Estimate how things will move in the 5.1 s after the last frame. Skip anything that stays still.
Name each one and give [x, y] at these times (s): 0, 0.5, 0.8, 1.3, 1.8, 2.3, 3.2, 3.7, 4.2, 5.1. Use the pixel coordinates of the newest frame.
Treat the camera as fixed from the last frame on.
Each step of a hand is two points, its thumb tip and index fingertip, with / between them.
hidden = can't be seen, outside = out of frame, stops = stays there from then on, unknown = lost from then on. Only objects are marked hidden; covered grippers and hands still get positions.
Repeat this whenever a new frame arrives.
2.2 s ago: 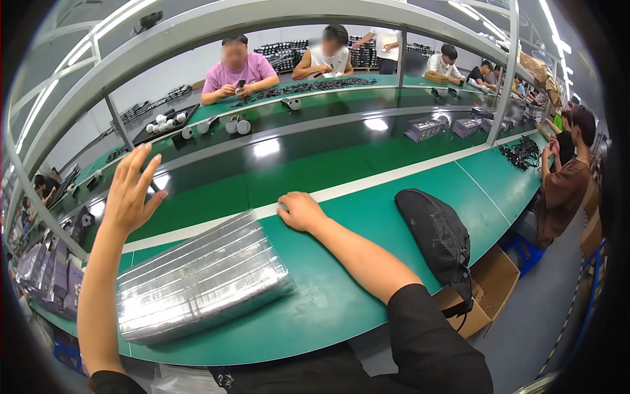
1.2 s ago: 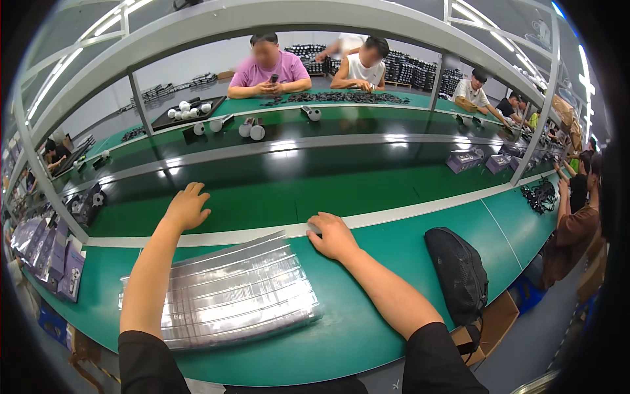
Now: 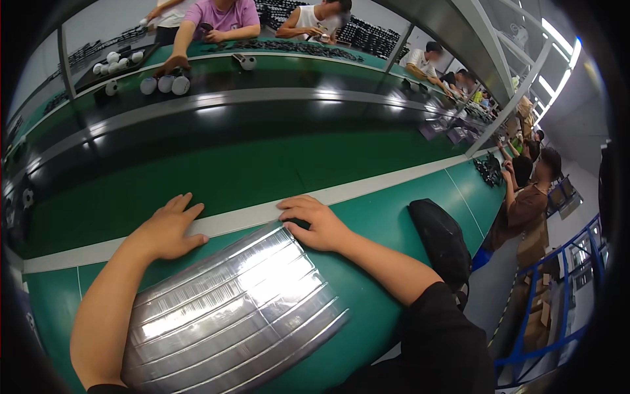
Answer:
right hand: [290, 227]/[285, 217] [291, 228]/[285, 217] [289, 228]/[283, 217] [289, 227]/[284, 216] [290, 229]/[283, 215] [287, 229]/[281, 215] [299, 224]/[290, 211] [299, 225]/[290, 212] [299, 226]/[290, 212] [305, 233]/[298, 200]

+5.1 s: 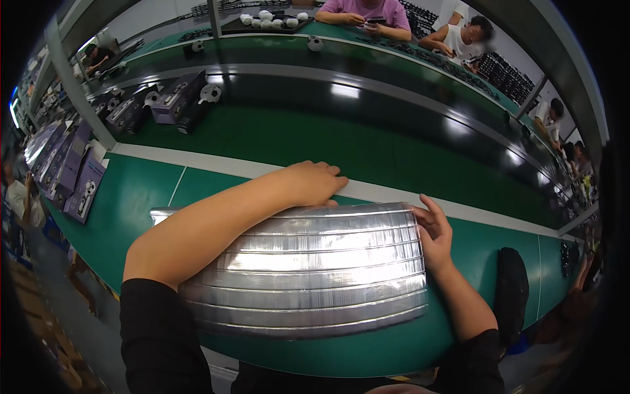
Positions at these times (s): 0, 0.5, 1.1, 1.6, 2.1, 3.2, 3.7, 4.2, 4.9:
stack of clear plastic air-column sleeves: [291, 269] [291, 269] [291, 269] [302, 287] [283, 287] [322, 327] [321, 219] [230, 247] [237, 244]
clear plastic sleeve: hidden hidden hidden hidden hidden hidden hidden [386, 275] [371, 273]
left hand: [331, 206]/[340, 184] [326, 206]/[339, 183] [333, 220]/[344, 191] [338, 214]/[347, 186] [310, 178]/[314, 145] [197, 273]/[211, 253] [211, 150]/[226, 147] [157, 167]/[176, 166] [137, 165]/[154, 163]
right hand: [414, 229]/[420, 198] [412, 236]/[399, 203] [410, 236]/[404, 211] [415, 224]/[419, 215] [431, 225]/[427, 227] [455, 260]/[446, 265] [438, 188]/[430, 185] [391, 211]/[388, 211] [389, 221]/[387, 215]

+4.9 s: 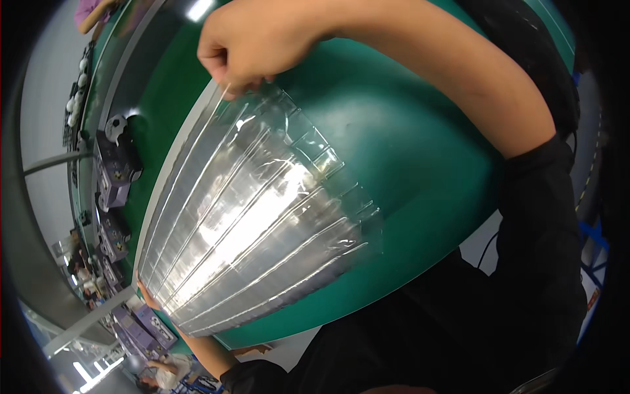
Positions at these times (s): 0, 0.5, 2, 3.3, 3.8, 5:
clear plastic sleeve: [305, 158] [162, 173] [173, 98] [178, 85] [169, 30] hidden
purple product box: [114, 172] [114, 172] [114, 172] [112, 132] [125, 125] [116, 135]
black microphone with soccer-ball head: [126, 146] [126, 146] [126, 146] [158, 81] [159, 35] [140, 68]
left hand: [141, 282]/[144, 265] [82, 305]/[68, 245] [97, 157]/[158, 77] [133, 132]/[117, 150] [153, 133]/[111, 122] [120, 170]/[121, 137]
right hand: [241, 88]/[238, 82] [62, 119]/[76, 113] [160, 25]/[160, 19] [176, 60]/[157, 71] [177, 25]/[167, 10] [233, 254]/[244, 258]

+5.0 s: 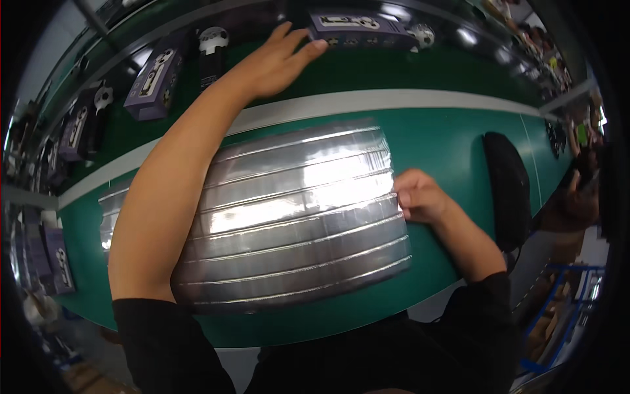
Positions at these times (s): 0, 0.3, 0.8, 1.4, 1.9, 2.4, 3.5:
clear plastic sleeve: [386, 192] [370, 194] [357, 223] [407, 161] [362, 85] [245, 84] hidden
purple product box: [155, 79] [155, 79] [155, 79] [155, 79] [155, 79] [171, 70] [174, 63]
black microphone with soccer-ball head: [212, 55] [212, 55] [212, 55] [212, 55] [212, 55] [228, 61] [231, 49]
left hand: [325, 45]/[299, 29] [307, 53]/[291, 34] [353, 215]/[363, 191] [339, 333]/[374, 330] [75, 168]/[78, 117] [179, 89]/[151, 75] [153, 78]/[114, 69]
right hand: [398, 193]/[387, 207] [378, 196]/[368, 204] [352, 204]/[352, 211] [424, 141]/[416, 138] [396, 120]/[376, 107] [246, 61]/[224, 63] [222, 67]/[251, 79]

